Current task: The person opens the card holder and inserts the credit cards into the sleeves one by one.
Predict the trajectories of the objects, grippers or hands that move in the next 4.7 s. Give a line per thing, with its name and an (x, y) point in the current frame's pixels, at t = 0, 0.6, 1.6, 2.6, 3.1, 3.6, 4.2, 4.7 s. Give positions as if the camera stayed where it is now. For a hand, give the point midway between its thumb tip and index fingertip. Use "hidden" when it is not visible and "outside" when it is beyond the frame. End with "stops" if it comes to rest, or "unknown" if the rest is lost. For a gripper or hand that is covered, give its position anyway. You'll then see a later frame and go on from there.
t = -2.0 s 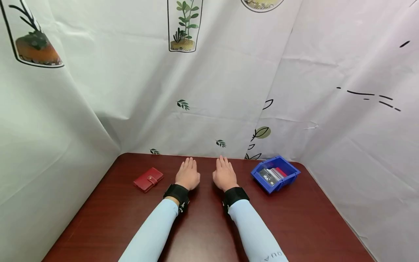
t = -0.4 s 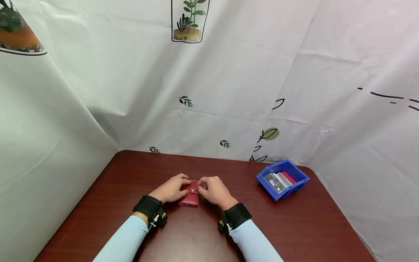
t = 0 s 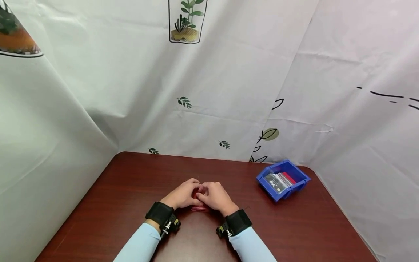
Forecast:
red card holder: (200, 200) (204, 202) (208, 202) (209, 202) (208, 202) (210, 202) (207, 201) (201, 200)
left hand: (204, 199) (208, 200) (214, 203) (213, 202) (211, 200) (213, 205) (209, 195) (192, 200)
right hand: (198, 197) (207, 198) (212, 199) (222, 203) stops

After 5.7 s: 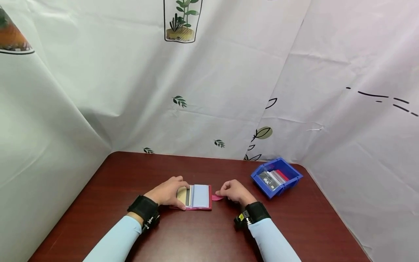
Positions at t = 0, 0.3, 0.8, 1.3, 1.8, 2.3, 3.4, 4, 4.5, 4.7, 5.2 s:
black credit card: (269, 180) (268, 180) (267, 178) (267, 178) (272, 174) (248, 162) (193, 183) (186, 197) (186, 199) stops
right hand: (222, 196) (248, 180) (268, 180) (270, 180) (275, 173) (251, 161) (194, 184) (186, 193) stops

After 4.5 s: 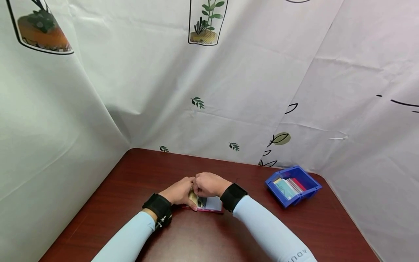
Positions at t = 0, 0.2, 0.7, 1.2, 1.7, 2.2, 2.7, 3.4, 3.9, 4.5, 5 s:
black credit card: (201, 199) (201, 200) (202, 201) (203, 202) (203, 203) (206, 203) (212, 203) (212, 199) stops
left hand: (199, 203) (199, 203) (199, 205) (199, 205) (200, 200) (201, 193) (201, 194) (202, 201) (220, 201) stops
right hand: (201, 194) (201, 195) (201, 197) (198, 199) (198, 201) (203, 200) (208, 202) (219, 195) (259, 179) (277, 176) (287, 188)

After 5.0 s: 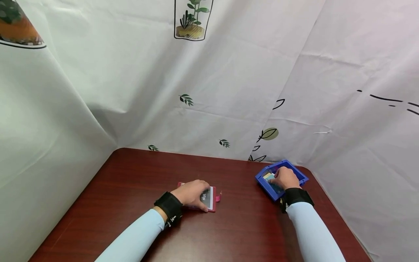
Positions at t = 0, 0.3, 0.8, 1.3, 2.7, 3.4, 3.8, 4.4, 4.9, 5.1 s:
black credit card: (206, 198) (205, 198) (205, 197) (204, 195) (189, 195) stops
teal credit card: (272, 180) (273, 182) (277, 177) (265, 166) (211, 183) (202, 193) (200, 194) stops
left hand: (211, 202) (210, 202) (211, 199) (211, 198) (187, 199) stops
right hand: (276, 182) (277, 181) (279, 172) (268, 161) (213, 179) (205, 190) (204, 192) stops

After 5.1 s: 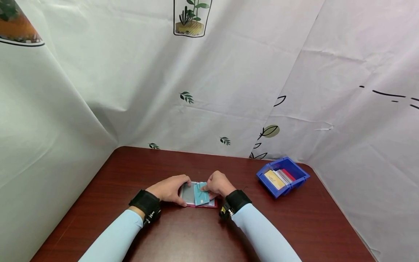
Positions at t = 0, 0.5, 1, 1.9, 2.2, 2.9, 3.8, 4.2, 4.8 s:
teal credit card: (201, 194) (194, 191) (190, 193) stops
gold credit card: (275, 179) (275, 179) (275, 179) (275, 179) (273, 179) (276, 178) (283, 166) (265, 158) (229, 161)
right hand: (206, 191) (199, 192) (195, 194) (252, 172) (276, 176) (281, 180) (289, 165) (268, 157) (232, 162)

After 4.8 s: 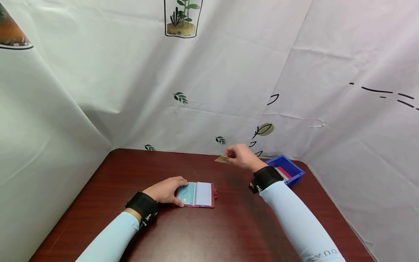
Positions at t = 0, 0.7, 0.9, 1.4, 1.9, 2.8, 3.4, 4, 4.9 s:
gold credit card: (223, 159) (198, 187) (194, 192) (193, 195) (193, 196) (202, 198) (202, 196) stops
right hand: (227, 161) (199, 185) (193, 190) (190, 191) (189, 193) (195, 196) (197, 193) (241, 172) (275, 179)

